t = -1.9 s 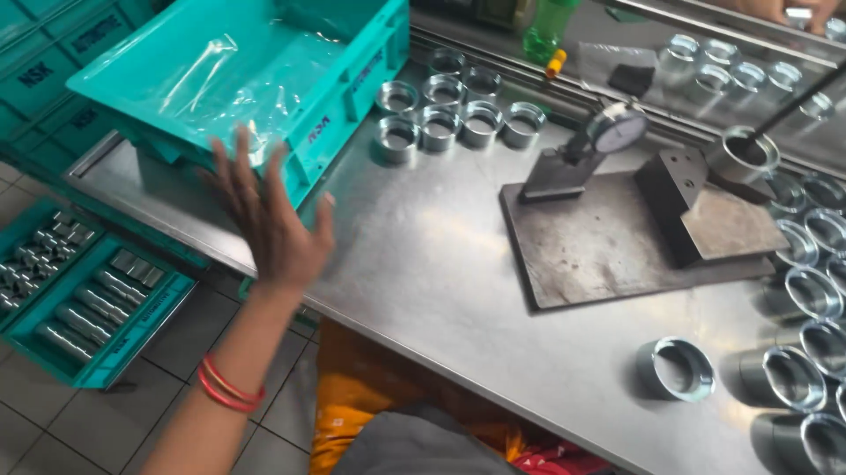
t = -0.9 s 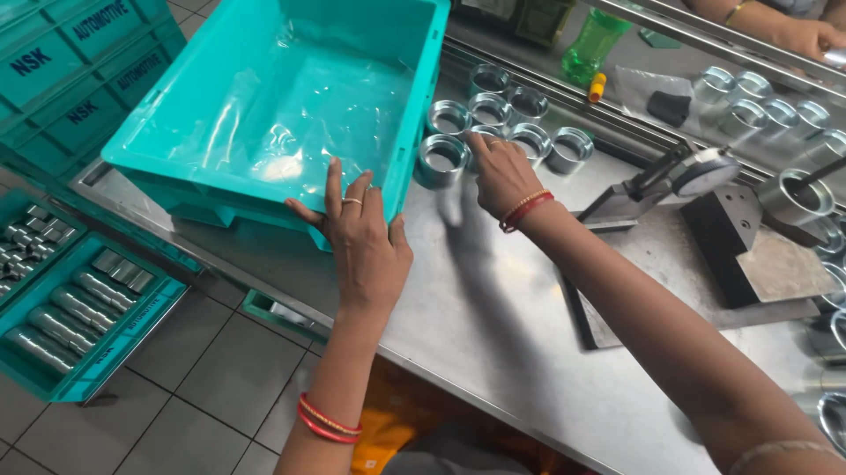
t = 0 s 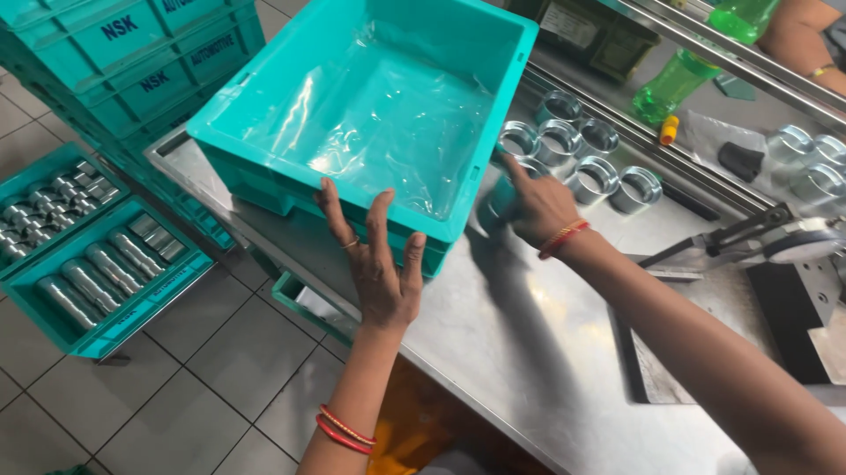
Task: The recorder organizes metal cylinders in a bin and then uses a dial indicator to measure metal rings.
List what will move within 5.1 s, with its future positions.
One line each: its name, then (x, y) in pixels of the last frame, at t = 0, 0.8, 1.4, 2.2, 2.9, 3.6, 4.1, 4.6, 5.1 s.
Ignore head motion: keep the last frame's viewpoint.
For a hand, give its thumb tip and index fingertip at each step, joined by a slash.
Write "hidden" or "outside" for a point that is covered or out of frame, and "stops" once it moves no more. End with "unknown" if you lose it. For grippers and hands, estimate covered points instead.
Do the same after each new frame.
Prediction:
teal plastic bin with liner: (370, 132) (362, 120) (379, 116) (392, 117) (375, 124) (382, 115) (373, 127) stops
pair of steel rings: (510, 187) (420, 202) (454, 206) (470, 208) hidden hidden hidden hidden hidden
pair of steel rings: (615, 183) (615, 183) (615, 183) (606, 180) (639, 138) (387, 204) (363, 192) (377, 194) (369, 191)
left hand: (419, 238)/(386, 190) (394, 238)/(375, 186) (476, 183)/(440, 171) (473, 180)/(449, 193) (530, 264)/(451, 242) (480, 257)/(442, 250) (501, 204)/(431, 224) (467, 208)/(443, 218) (459, 217)/(441, 217)
right hand: (516, 217)/(502, 157) (413, 201)/(383, 198) (629, 141)/(638, 119) (617, 180)/(635, 127) (634, 152)/(656, 73) (381, 201)/(345, 209) (545, 68)/(542, 57) (610, 152)/(635, 108) (560, 172)/(566, 108)

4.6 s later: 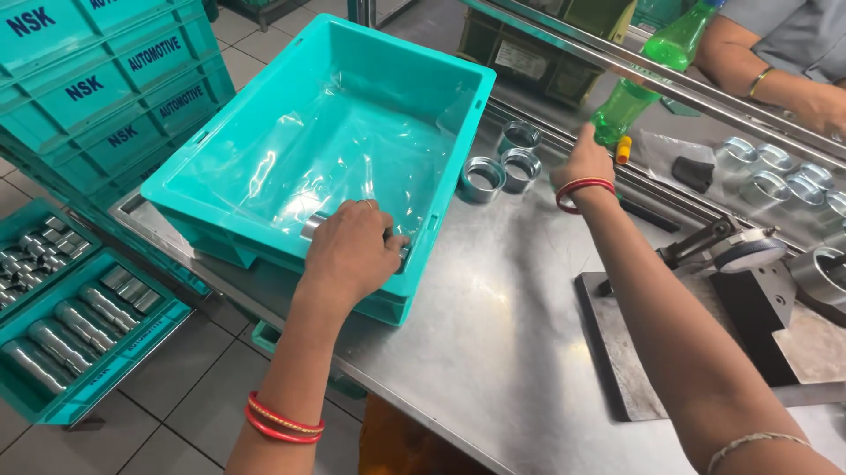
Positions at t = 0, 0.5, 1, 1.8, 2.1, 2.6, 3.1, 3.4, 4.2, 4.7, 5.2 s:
teal plastic bin with liner: (328, 161) (324, 162) (324, 165) (312, 147) (314, 154) (321, 158) (320, 162) (325, 159) (322, 154) (337, 153) (338, 145)
pair of steel rings: (317, 228) (309, 227) (305, 227) (292, 216) (302, 221) (306, 222) (304, 222) (299, 220) (289, 214) (295, 204) (314, 200)
pair of steel rings: (526, 168) (520, 160) (517, 81) (260, 206) (269, 201) stops
pair of steel rings: (481, 178) (481, 178) (481, 178) (481, 178) (481, 178) (481, 178) (481, 170) (536, 166) (234, 181) (254, 157) (254, 157)
left hand: (403, 237)/(381, 248) (397, 247)/(380, 247) (393, 242)/(377, 244) (392, 231)/(370, 221) (398, 237)/(376, 239) (395, 241)/(380, 234) (392, 237)/(373, 239) (392, 233)/(374, 237) (388, 229)/(366, 236) (395, 227)/(373, 225) (441, 238)/(395, 227)
right hand: (556, 175)/(574, 134) (509, 197)/(508, 137) (517, 128)/(498, 31) (279, 199)/(245, 196) (504, 89)/(509, 80) (529, 165)/(547, 127) (476, 199)/(477, 132) (528, 178)/(527, 109) (240, 182)/(189, 184) (260, 140)/(238, 135) (542, 338)/(529, 319)

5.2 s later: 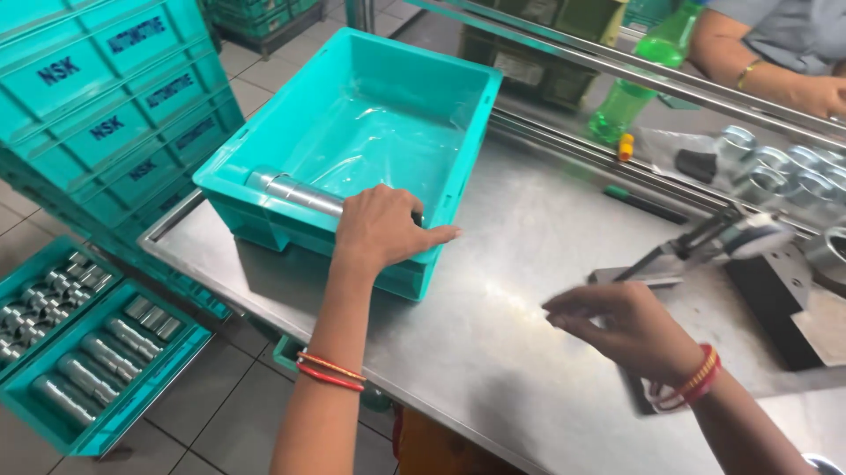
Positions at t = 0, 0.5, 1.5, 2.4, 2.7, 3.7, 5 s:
teal plastic bin with liner: (354, 156) (425, 160) (459, 151) stops
pair of steel rings: (336, 207) (351, 193) (404, 180) stops
steel ring: hidden outside (726, 342) (671, 260) (676, 255) (684, 259) (509, 303)
left hand: (455, 236)/(411, 229) (452, 232)/(422, 206) (673, 368)/(678, 333) (641, 277)/(632, 249) (658, 271)/(640, 218) (666, 270)/(643, 219) (501, 304)/(496, 295)
right hand: (558, 323)/(544, 307) (736, 452)/(731, 431) (725, 364)/(714, 327) (657, 271)/(665, 271) (665, 270)/(664, 267) (673, 272)/(673, 265) (838, 458)/outside

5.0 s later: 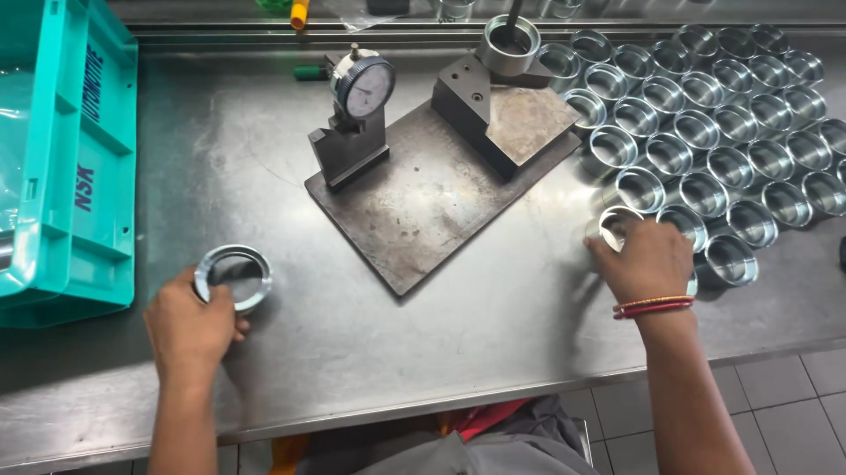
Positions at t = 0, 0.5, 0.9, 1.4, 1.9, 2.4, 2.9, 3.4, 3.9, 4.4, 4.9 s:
steel ring: (234, 278) (243, 215) (223, 225) (223, 225) (223, 225) (223, 225) (223, 225) (223, 225) (224, 248) (237, 228) (236, 216)
steel ring: (619, 230) (522, 217) (357, 165) (346, 143) (353, 133) (359, 133) (361, 136) (380, 144) (299, 314) (269, 291) (266, 276)
steel ring: (636, 191) (636, 191) (636, 191) (636, 191) (636, 191) (636, 191) (636, 191) (636, 191) (636, 191) (623, 237) (621, 270)
steel ring: (681, 228) (681, 228) (681, 228) (681, 228) (681, 228) (681, 228) (681, 228) (681, 228) (681, 228) (681, 228) (685, 278)
steel ring: (609, 149) (609, 149) (609, 149) (609, 149) (609, 149) (609, 149) (609, 149) (609, 149) (609, 149) (603, 198) (599, 224)
left hand: (226, 284)/(226, 273) (271, 211)/(247, 185) (347, 199)/(335, 170) (334, 170)/(316, 145) (347, 152)/(311, 118) (353, 149)/(315, 126) (358, 150)/(322, 135) (347, 156)/(297, 137) (296, 307)/(263, 256) (243, 275)/(268, 236) (239, 260)/(264, 225)
right hand: (582, 242)/(610, 228) (527, 242)/(528, 224) (381, 175)/(366, 139) (374, 148)/(373, 140) (379, 145)/(376, 139) (384, 146)/(381, 140) (381, 145)/(383, 131) (406, 137)/(401, 127) (320, 297)/(330, 289) (589, 217)/(611, 190) (575, 272)/(601, 234)

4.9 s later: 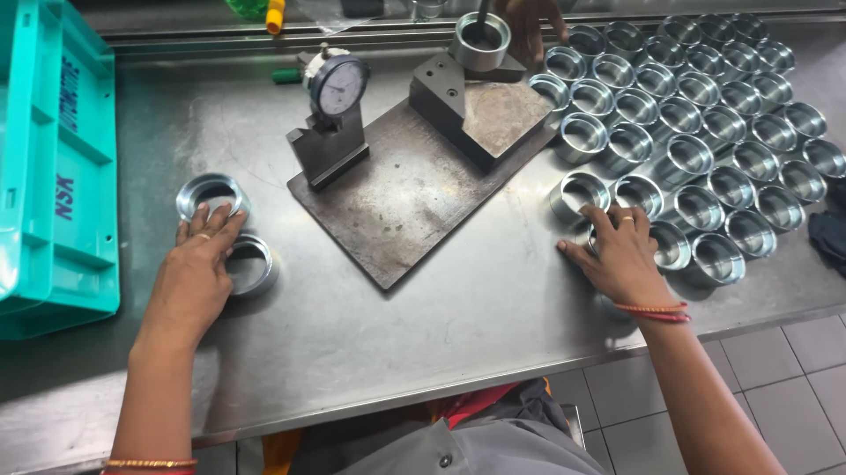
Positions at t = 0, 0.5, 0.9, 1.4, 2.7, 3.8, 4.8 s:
steel ring: (211, 203) (170, 178) stops
steel ring: (246, 265) (220, 252) (213, 243) (213, 243) (213, 243) (220, 245) (192, 200)
steel ring: (604, 240) (491, 270) (322, 237) (283, 150) (318, 139) (266, 305) (233, 230)
steel ring: (666, 245) (584, 286) (572, 278) (572, 278) (572, 278) (572, 278) (357, 209)
steel ring: (580, 198) (586, 222) stops
left hand: (217, 248)/(241, 212) (272, 239)/(276, 209) (361, 267)/(368, 229) (303, 183)/(285, 152) (331, 154)/(280, 151) (283, 287)/(250, 218) (341, 253)/(335, 206)
right hand: (560, 248)/(583, 210) (506, 293)/(506, 279) (385, 257)/(376, 232) (344, 150)/(338, 135) (356, 144)/(352, 136) (301, 290)/(314, 284) (362, 240)/(355, 208)

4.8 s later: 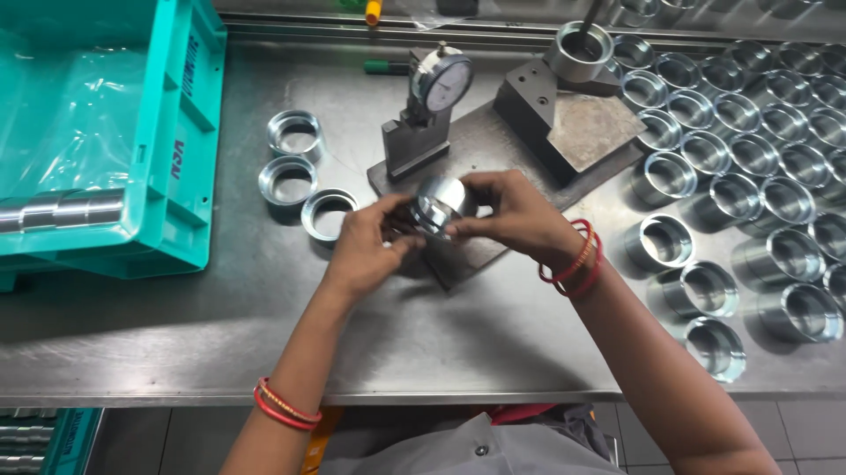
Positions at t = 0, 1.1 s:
steel ring: (439, 206) (410, 145)
left hand: (422, 246)/(421, 201) (403, 160)/(371, 119)
right hand: (450, 236)/(443, 205) (428, 150)/(425, 142)

